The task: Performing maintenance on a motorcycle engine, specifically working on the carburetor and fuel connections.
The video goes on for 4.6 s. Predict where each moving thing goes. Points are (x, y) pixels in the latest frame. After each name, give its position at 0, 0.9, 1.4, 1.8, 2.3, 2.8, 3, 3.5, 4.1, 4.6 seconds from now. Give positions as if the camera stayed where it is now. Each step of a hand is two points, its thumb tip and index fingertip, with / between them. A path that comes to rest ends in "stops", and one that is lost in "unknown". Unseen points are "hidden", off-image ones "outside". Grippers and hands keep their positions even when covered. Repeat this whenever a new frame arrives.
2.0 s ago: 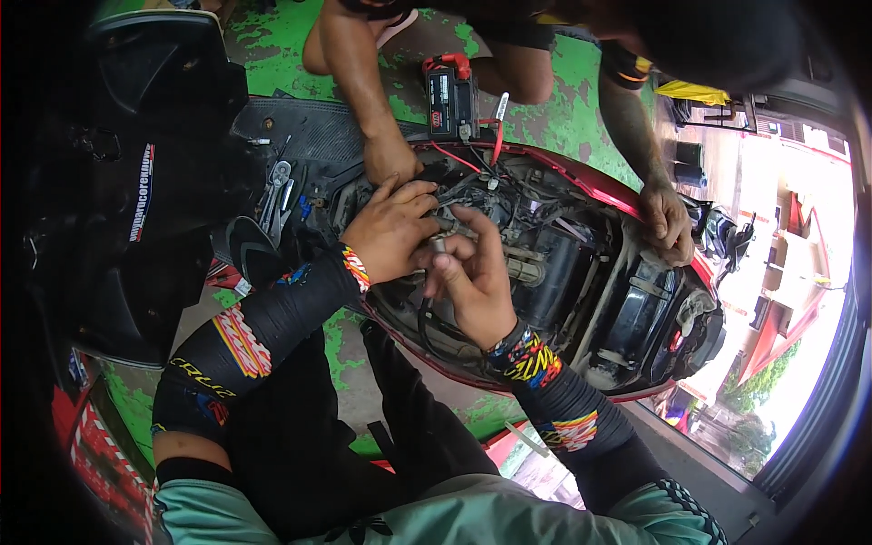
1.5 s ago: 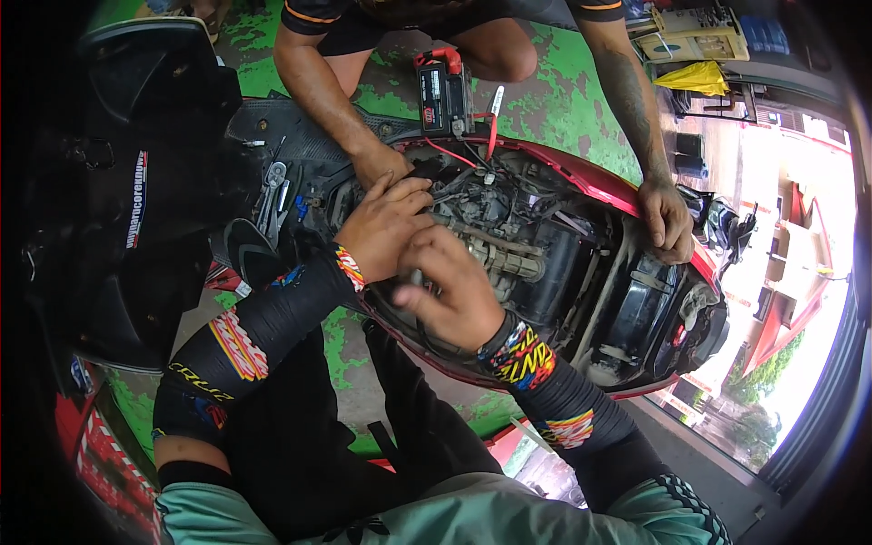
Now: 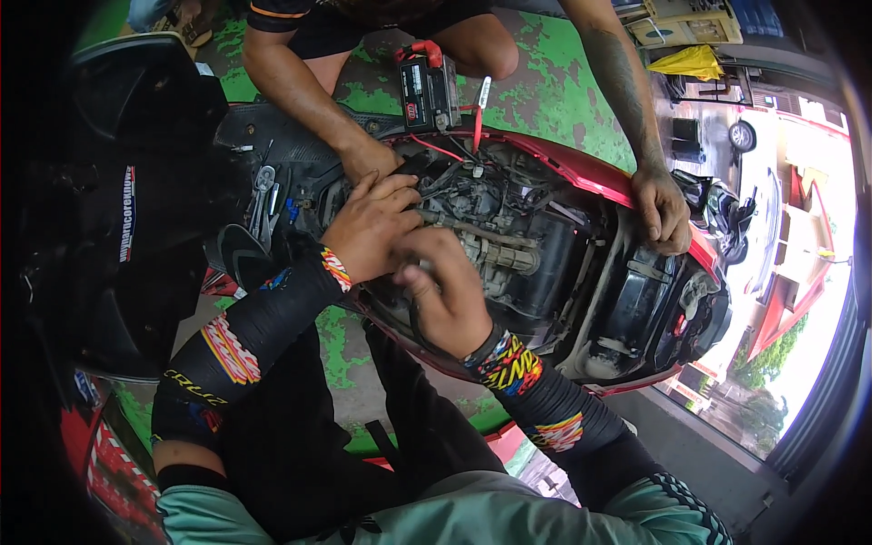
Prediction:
L-shaped metal socket wrench: (413, 267) (418, 244) (405, 242) (403, 257) (407, 244) (413, 257) (418, 267) (454, 229) (269, 188) (290, 163)
left hand: (408, 251)/(417, 222) (406, 248)/(421, 218) (406, 252)/(417, 223) (404, 254)/(417, 221) (405, 250)/(418, 221) (410, 248)/(417, 223) (413, 245)/(417, 223) (413, 239)/(415, 219) (287, 238)/(287, 232) (279, 235)/(282, 222)
right hand: (394, 277)/(396, 262) (401, 269)/(402, 249) (402, 255)/(406, 238) (404, 257)/(404, 247) (404, 264)/(408, 240) (420, 265)/(419, 244) (423, 283)/(426, 263) (492, 243)/(492, 226) (291, 184)/(278, 173) (298, 161)/(296, 154)

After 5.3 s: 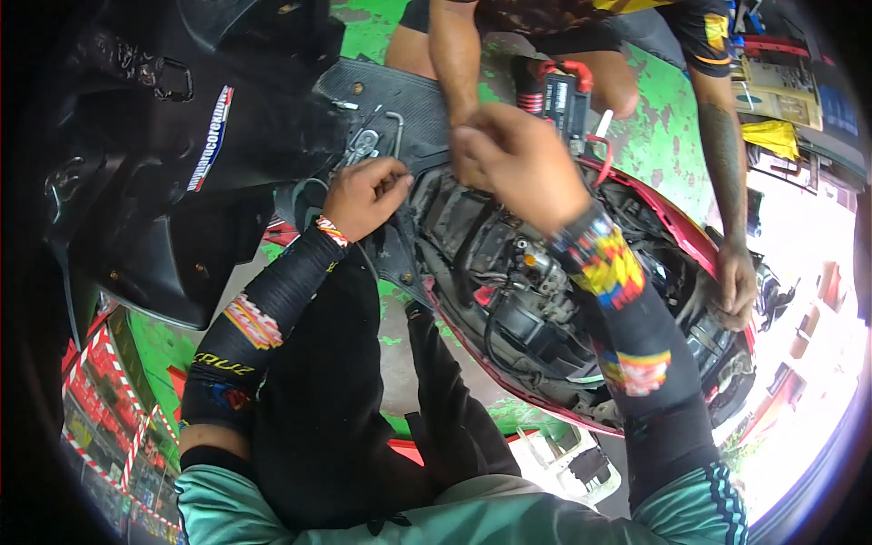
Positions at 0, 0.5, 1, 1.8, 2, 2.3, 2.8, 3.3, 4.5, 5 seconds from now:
yellow and black fuel injector on hose: (530, 259) (527, 275) (519, 270) (517, 281) (514, 305) (513, 327) (508, 331) (500, 331) (516, 323) (531, 330)
left hand: (408, 186)/(402, 178) (516, 256)/(522, 251) (512, 255)/(511, 253) (499, 274)/(523, 266) (492, 297)/(526, 287) (483, 334)/(506, 313) (482, 339)/(498, 326) (471, 341)/(484, 325) (414, 280)/(432, 261) (423, 280)/(440, 263)
right hand: (465, 138)/(468, 137) (503, 280)/(522, 269) (502, 265)/(487, 276) (496, 290)/(490, 285) (495, 319)/(497, 305) (502, 341)/(503, 319) (495, 346)/(505, 314) (481, 353)/(487, 317) (540, 334)/(495, 329) (563, 334)/(504, 331)

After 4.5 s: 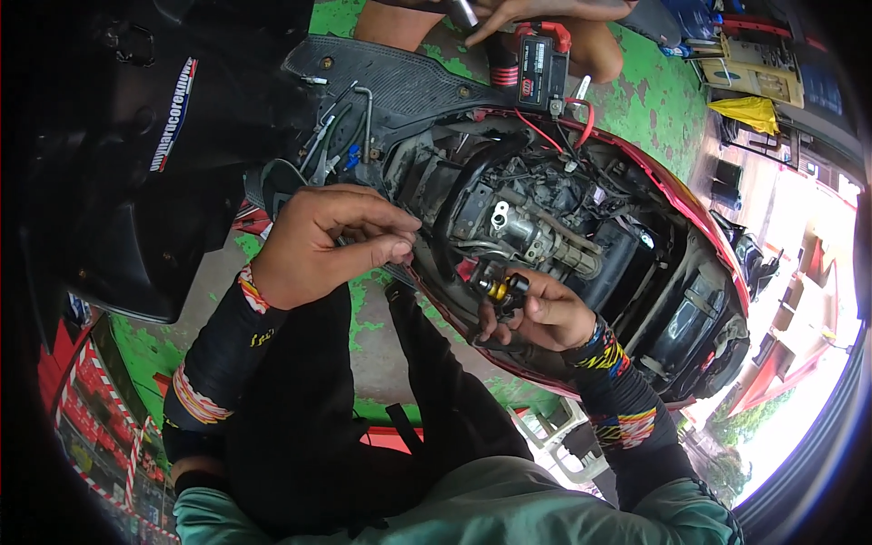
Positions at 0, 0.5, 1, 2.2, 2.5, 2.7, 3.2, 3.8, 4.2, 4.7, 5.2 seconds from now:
yellow and black fuel injector on hose: (505, 290) (523, 298) (569, 327) (391, 258) (381, 269) (376, 276) (395, 252) (421, 239) (422, 238) hidden hidden
left hand: (391, 249)/(409, 227) (401, 249)/(419, 228) (411, 245)/(430, 231) (380, 239)/(383, 239) (394, 254)/(378, 264) (389, 257)/(372, 266) (374, 227)/(359, 229) (371, 228)/(364, 222) (366, 229)/(366, 221) (357, 221)/(357, 214) (343, 239)/(341, 228)
right hand: (533, 301)/(483, 299) (557, 301)/(492, 301) (592, 339)/(536, 329) (391, 286)/(407, 263) (397, 301)/(404, 275) (397, 304)/(406, 291) (402, 304)/(420, 262) (439, 305)/(456, 280) (492, 306)/(502, 270) (671, 327)/(682, 306) (726, 328)/(736, 311)

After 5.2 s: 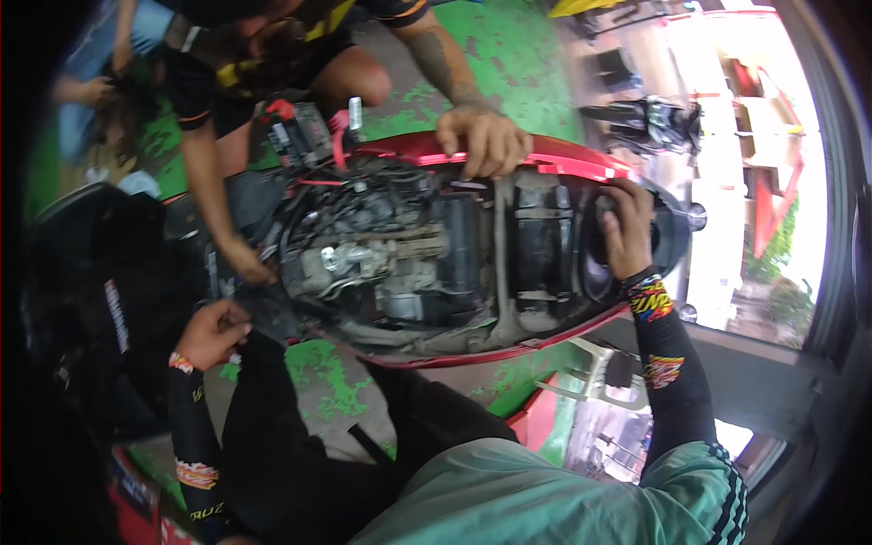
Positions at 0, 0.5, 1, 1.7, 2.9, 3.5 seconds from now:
left hand: (247, 330)/(245, 323) (278, 259)/(284, 226) (347, 211)/(353, 195) (365, 192)/(377, 189) (363, 193)/(370, 181) (341, 184)/(347, 168)
right hand: (615, 213)/(616, 191) (601, 212)/(604, 190) (597, 218)/(597, 197) stops

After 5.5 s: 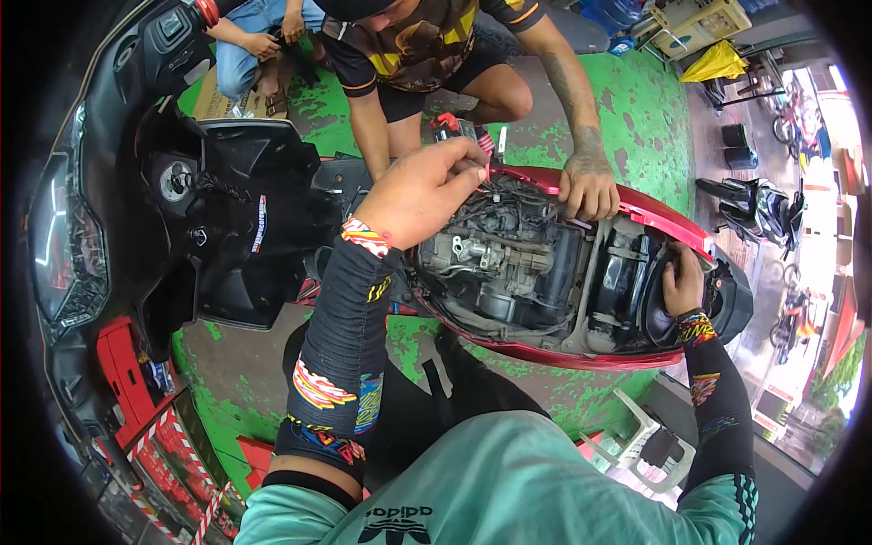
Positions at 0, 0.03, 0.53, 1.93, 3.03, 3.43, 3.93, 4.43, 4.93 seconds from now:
left hand: (478, 175)/(475, 168) (479, 175)/(476, 168) (481, 173)/(479, 165) (390, 124)/(393, 113) (402, 122)/(406, 109) (403, 125)/(406, 110) (377, 120)/(385, 107) (382, 122)/(389, 110) (387, 120)/(394, 110)

